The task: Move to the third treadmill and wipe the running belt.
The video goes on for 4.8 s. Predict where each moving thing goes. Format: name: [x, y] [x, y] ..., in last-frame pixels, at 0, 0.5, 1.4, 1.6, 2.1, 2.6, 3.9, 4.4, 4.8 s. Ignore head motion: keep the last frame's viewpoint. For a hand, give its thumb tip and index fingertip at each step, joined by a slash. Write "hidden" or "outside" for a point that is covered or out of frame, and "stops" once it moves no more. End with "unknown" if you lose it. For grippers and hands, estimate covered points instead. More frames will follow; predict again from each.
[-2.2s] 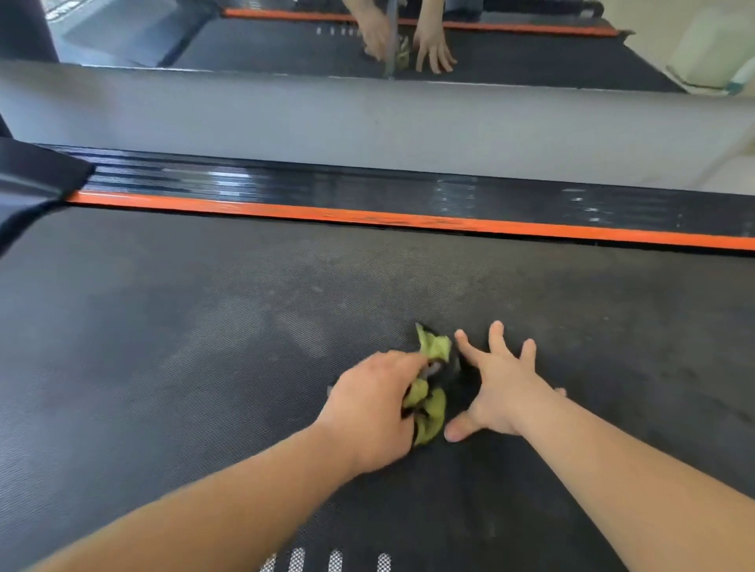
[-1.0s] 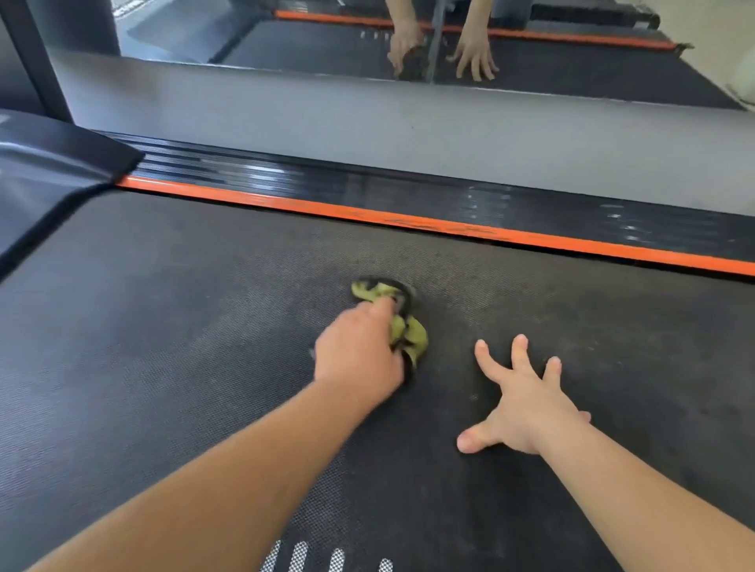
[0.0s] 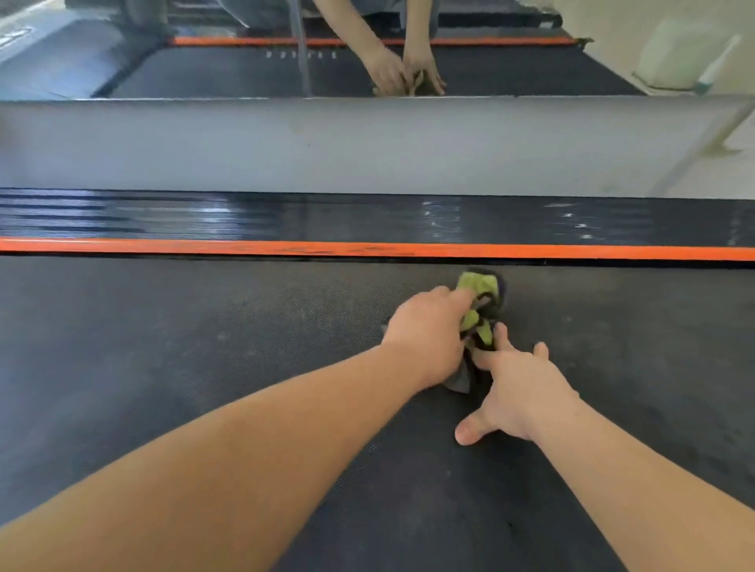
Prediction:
green and gray cleaning cloth: [475, 318] [444, 305] [361, 272] [427, 362] [430, 391] [406, 379] outside outside outside
left hand: [451, 326]/[462, 291] [441, 334]/[439, 301] [355, 296]/[340, 266] [410, 384]/[421, 336] [410, 409]/[413, 366] [386, 394]/[379, 358] outside outside outside
right hand: [457, 438]/[463, 342] [457, 439]/[459, 346] [458, 435]/[459, 331] [456, 437]/[459, 333] [458, 435]/[457, 333] [453, 440]/[468, 331] outside/[574, 560] outside/[580, 564] outside/[578, 563]

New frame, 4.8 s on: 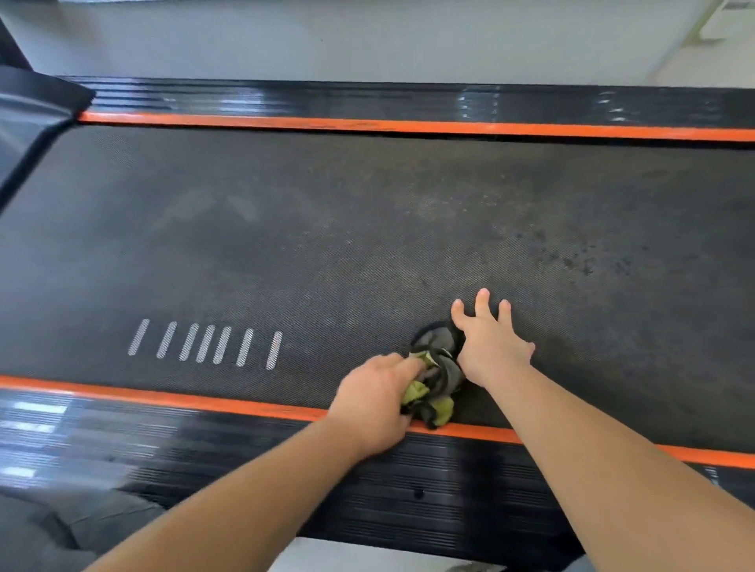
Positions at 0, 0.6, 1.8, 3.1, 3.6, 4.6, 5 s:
green and gray cleaning cloth: [432, 375] [410, 377] [397, 368] [426, 262] [410, 330] [343, 338] [484, 385]
left hand: [411, 406]/[425, 366] [382, 400]/[395, 358] [381, 393]/[378, 350] [410, 281]/[412, 249] [388, 365]/[397, 332] [328, 366]/[318, 328] [486, 415]/[471, 374]
right hand: [471, 361]/[456, 297] [441, 383]/[457, 298] [463, 387]/[470, 329] [459, 385]/[466, 303] [463, 380]/[467, 302] [458, 385]/[477, 301] [523, 402]/[523, 338]

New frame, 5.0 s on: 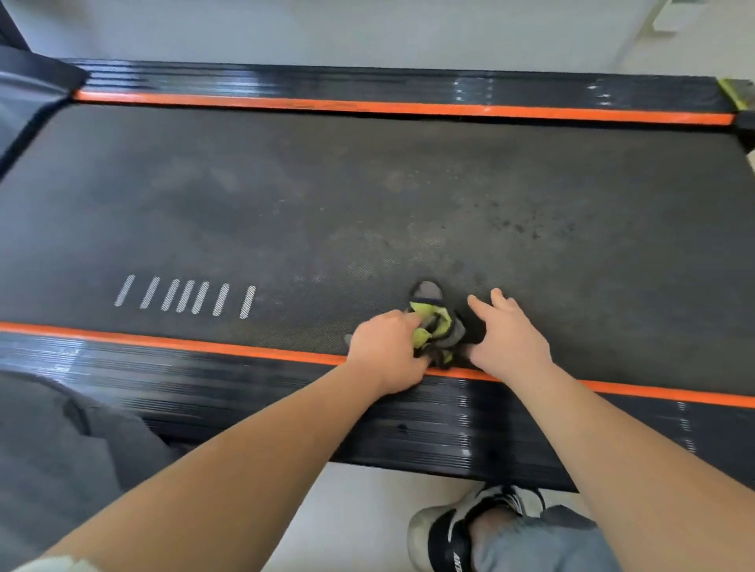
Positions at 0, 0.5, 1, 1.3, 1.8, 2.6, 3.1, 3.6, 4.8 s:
green and gray cleaning cloth: [432, 328] [343, 295] [456, 411] [348, 388] [365, 288] [479, 307] [471, 311] [454, 289] [456, 184]
left hand: [431, 352]/[422, 321] [337, 327]/[329, 300] [436, 447]/[445, 410] [321, 413]/[330, 381] [371, 318]/[356, 294] [456, 330]/[463, 296] [441, 330]/[451, 301] [429, 306]/[433, 281] [380, 265]/[371, 198]
right hand: [468, 346]/[471, 291] [456, 356]/[469, 305] [469, 352]/[470, 306] [449, 356]/[461, 306] [454, 341]/[478, 292] [492, 341]/[509, 281] [495, 343]/[510, 281] [487, 347]/[512, 282] [453, 190]/[456, 170]

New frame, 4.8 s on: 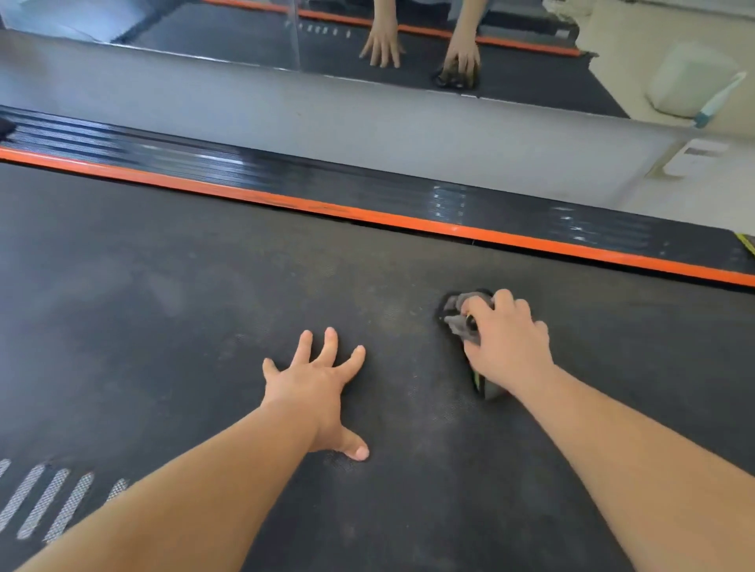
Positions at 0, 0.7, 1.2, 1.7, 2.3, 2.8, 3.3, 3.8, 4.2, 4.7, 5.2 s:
green and gray cleaning cloth: [472, 331] [473, 273] [474, 263] [420, 304] [461, 292] [476, 295] [420, 356] [570, 351] [544, 338] [553, 330] [549, 342]
left hand: [367, 453]/[362, 342] [364, 452]/[346, 334] [364, 451]/[345, 332] [368, 448]/[346, 331] [364, 452]/[346, 333] [366, 452]/[347, 333] [368, 451]/[348, 333] [433, 484]/[404, 356] stops
right hand: [468, 339]/[472, 313] [469, 267]/[490, 250] [480, 261]/[498, 245] [423, 314]/[427, 286] [461, 301]/[468, 276] [479, 299]/[488, 276] [416, 375]/[423, 346] [565, 355]/[584, 347] [547, 341]/[561, 322] [551, 332]/[568, 314] [548, 344]/[562, 324]

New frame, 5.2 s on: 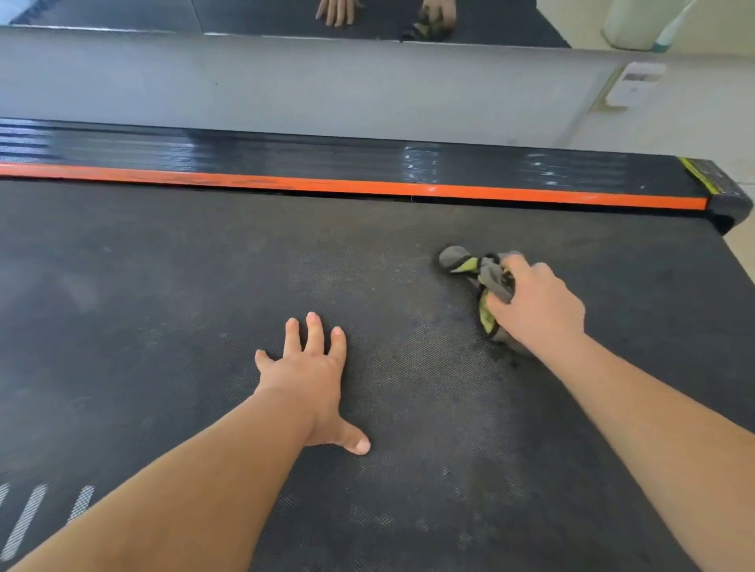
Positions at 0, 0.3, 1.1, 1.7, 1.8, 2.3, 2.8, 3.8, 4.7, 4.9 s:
green and gray cleaning cloth: [488, 290] [384, 352] [494, 307] [501, 334] [418, 365] [416, 354] [378, 353] [441, 236] [495, 288] [431, 327]
right hand: [487, 293]/[500, 270] [382, 381]/[398, 352] [488, 316]/[509, 295] [481, 360]/[513, 337] [416, 415]/[430, 369] [423, 401]/[436, 356] [396, 396]/[400, 353] [436, 237]/[464, 221] [488, 297]/[509, 272] [422, 360]/[443, 331]

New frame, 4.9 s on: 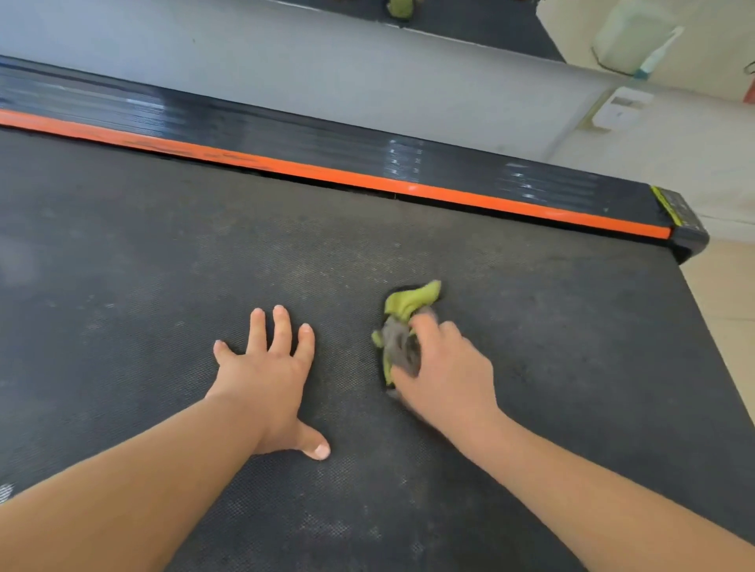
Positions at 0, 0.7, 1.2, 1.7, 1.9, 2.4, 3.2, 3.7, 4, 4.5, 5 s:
green and gray cleaning cloth: [403, 333] [375, 440] [496, 481] [547, 509] [567, 489] [542, 460] [520, 461] [549, 486] [430, 549] [471, 455] [570, 498]
left hand: [330, 452]/[308, 321] [340, 533]/[309, 441] outside/[354, 499] outside/[355, 496] outside/[354, 495] outside/[359, 498] outside/[354, 498] outside/[379, 492] outside/[461, 516] [464, 490]/[468, 424] [584, 553]/[561, 472]
right hand: [391, 366]/[415, 338] [361, 477]/[391, 435] [486, 502]/[529, 476] [545, 516]/[576, 483] [542, 510]/[581, 504] [543, 485]/[575, 460] [492, 479]/[533, 475] [542, 515]/[589, 490] outside/[437, 508] [564, 508]/[560, 380] [573, 480]/[563, 378]

